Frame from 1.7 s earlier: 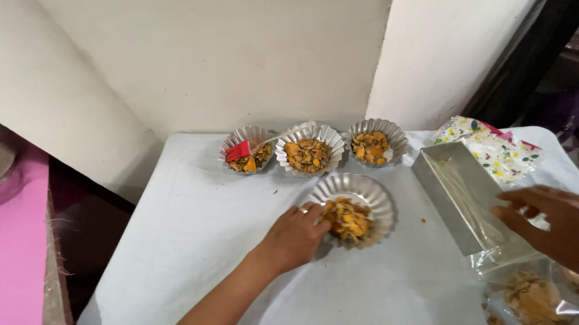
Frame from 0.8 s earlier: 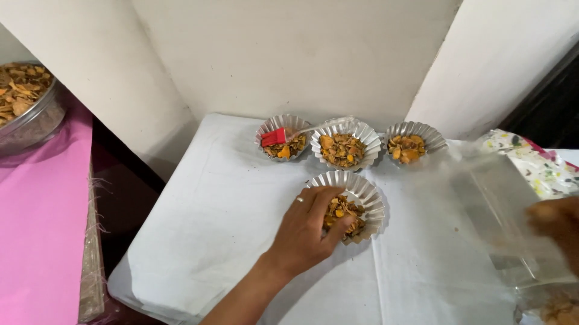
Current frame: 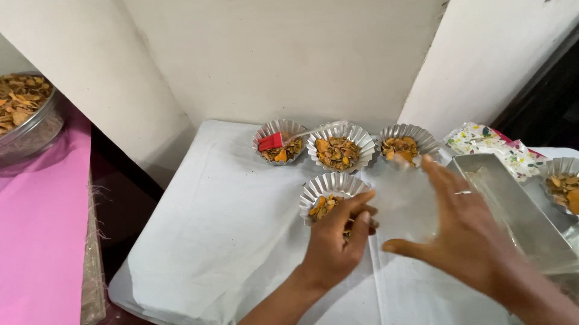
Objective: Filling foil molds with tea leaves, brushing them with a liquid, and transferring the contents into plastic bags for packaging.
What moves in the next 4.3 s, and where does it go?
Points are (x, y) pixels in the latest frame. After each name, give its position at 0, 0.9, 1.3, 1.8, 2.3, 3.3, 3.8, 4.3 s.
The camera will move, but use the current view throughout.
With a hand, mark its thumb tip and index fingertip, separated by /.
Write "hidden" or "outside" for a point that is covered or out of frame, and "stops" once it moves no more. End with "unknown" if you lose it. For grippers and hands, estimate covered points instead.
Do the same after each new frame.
fluted foil mold: (336, 206) (336, 206) (336, 206) (338, 209) (353, 211) (358, 216) stops
clear zip bag: (403, 199) (408, 224) (391, 226) (415, 204) (414, 207) (408, 206) stops
portion of dried orange-brown tea leaves: (327, 212) (327, 212) (327, 212) (340, 219) (361, 223) (355, 215) (359, 219) (361, 222)
left hand: (366, 218)/(372, 196) (374, 233)/(400, 208) (386, 241)/(397, 204) (332, 213)/(337, 195) (345, 221)/(356, 208) (364, 208)/(358, 192) (357, 195)/(366, 186) (367, 189)/(365, 192)
right hand: (394, 239)/(426, 163) (376, 246)/(380, 193) (378, 239)/(381, 189) (378, 222)/(390, 166) (373, 224)/(389, 175) (366, 228)/(373, 179) (364, 224)/(380, 175) (361, 225)/(383, 175)

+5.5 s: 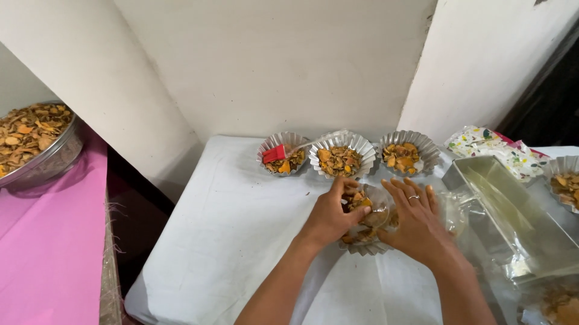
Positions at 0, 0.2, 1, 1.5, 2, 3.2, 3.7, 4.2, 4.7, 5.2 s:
portion of dried orange-brown tea leaves: (359, 213) (360, 214) (371, 220) (370, 213) (378, 208) (369, 215) (367, 216) (378, 211) (370, 210) (375, 216)
left hand: (370, 206)/(359, 187) (372, 203)/(359, 192) (360, 204)/(366, 194) (362, 201)/(358, 192) (362, 234)/(362, 216) (357, 211)/(367, 194) (354, 202)/(364, 187) (361, 236)/(360, 223) (349, 208)/(353, 197) (362, 197)/(364, 192)
right hand: (372, 233)/(384, 184) (369, 233)/(382, 184) (364, 234)/(380, 183) (375, 231)/(392, 183) (378, 227)/(397, 179) (368, 235)/(380, 185) (369, 234)/(381, 186) (372, 231)/(386, 181) (373, 236)/(385, 186) (367, 234)/(378, 186)

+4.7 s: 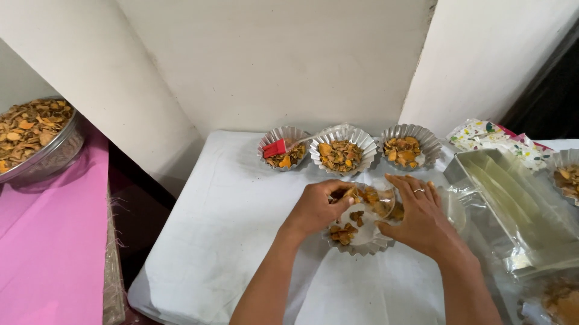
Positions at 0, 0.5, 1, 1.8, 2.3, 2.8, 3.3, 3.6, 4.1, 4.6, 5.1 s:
clear zip bag: (407, 206) (404, 208) (401, 207) (398, 208) (392, 206) (386, 210) (387, 201) (388, 201) (387, 202) (391, 196) (385, 201)
spare clear plastic bag: (484, 226) (484, 226) (484, 226) (484, 226) (484, 226) (484, 226) (466, 227) (504, 213) (538, 182) (514, 189) (514, 189)
portion of dried orange-brown tea leaves: (371, 204) (377, 210) (373, 209) (378, 208) (382, 207) (379, 210) (381, 207) (380, 206) (381, 207) (385, 202) (377, 201)
left hand: (350, 202)/(354, 191) (363, 191)/(365, 186) (359, 196)/(366, 187) (363, 191)/(365, 183) (378, 210)/(378, 189) (378, 207)/(377, 199) (357, 188)/(357, 187) (356, 187)/(357, 185) (357, 188)/(357, 187) (359, 187)/(359, 184) (397, 226)/(380, 194)
right hand: (374, 230)/(386, 180) (368, 228)/(379, 180) (366, 229)/(376, 180) (365, 227)/(377, 179) (372, 221)/(381, 178) (368, 222)/(381, 171) (484, 241)/(515, 229) (539, 227)/(538, 216) (569, 197)/(567, 203) (466, 210)/(490, 163) (372, 224)/(385, 163)

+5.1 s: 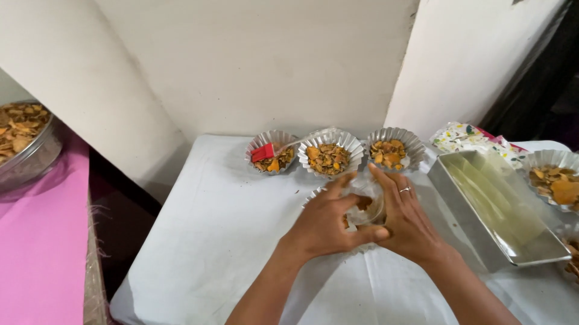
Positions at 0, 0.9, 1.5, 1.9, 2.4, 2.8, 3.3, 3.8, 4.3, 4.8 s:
clear zip bag: (373, 206) (385, 213) (378, 213) (379, 210) (383, 203) (380, 205) (381, 207) (381, 211) (377, 203) (372, 209)
portion of dried orange-brown tea leaves: (365, 206) (389, 216) (375, 218) (374, 212) (379, 204) (377, 208) (378, 210) (372, 215) (375, 206) (370, 213)
left hand: (384, 232)/(368, 199) (333, 232)/(335, 228) (354, 199)/(350, 190) (348, 197)/(361, 191) (340, 234)/(349, 218) (336, 238)/(344, 230) (339, 211)/(342, 210) (343, 207)/(356, 186) (332, 246)/(333, 233) (348, 197)/(346, 196)
right hand: (360, 228)/(373, 167) (365, 234)/(372, 177) (351, 236)/(367, 179) (355, 230)/(373, 174) (366, 222)/(386, 170) (363, 227)/(380, 172) (362, 231)/(379, 173) (355, 235)/(367, 179) (361, 228)/(381, 171) (354, 235)/(371, 177)

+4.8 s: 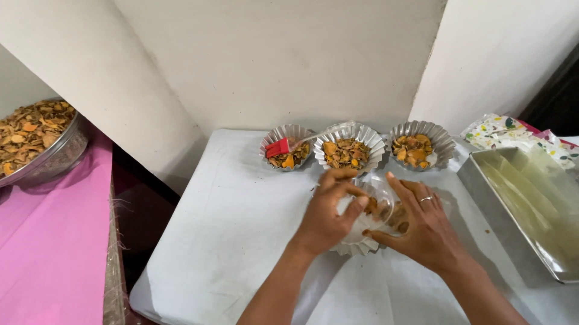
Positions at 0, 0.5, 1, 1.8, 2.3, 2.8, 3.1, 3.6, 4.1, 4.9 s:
fluted foil mold: (353, 218) (353, 218) (353, 218) (353, 218) (353, 218) (353, 218) (353, 218) (353, 218) (365, 223) (385, 222)
clear zip bag: (391, 209) (390, 210) (413, 242) (406, 240) (399, 250) (402, 250) (404, 245) (466, 268) outside outside
portion of dried orange-brown tea leaves: (388, 214) (395, 219) (411, 248) (405, 249) (399, 257) (402, 258) (403, 250) (469, 279) outside outside
left hand: (363, 197)/(362, 196) (392, 233)/(389, 217) (386, 238)/(389, 223) (381, 222)/(371, 192) (384, 215)/(383, 218) (384, 217)/(352, 225) (373, 211)/(349, 222) (362, 203)/(356, 197) (321, 203)/(322, 193) (336, 208)/(340, 194)
right hand: (371, 237)/(391, 176) (380, 228)/(394, 179) (408, 212)/(392, 202) (402, 207)/(396, 204) (392, 212)/(391, 218) (406, 207)/(394, 212) (410, 201)/(394, 204) (499, 247)/(475, 241) outside outside

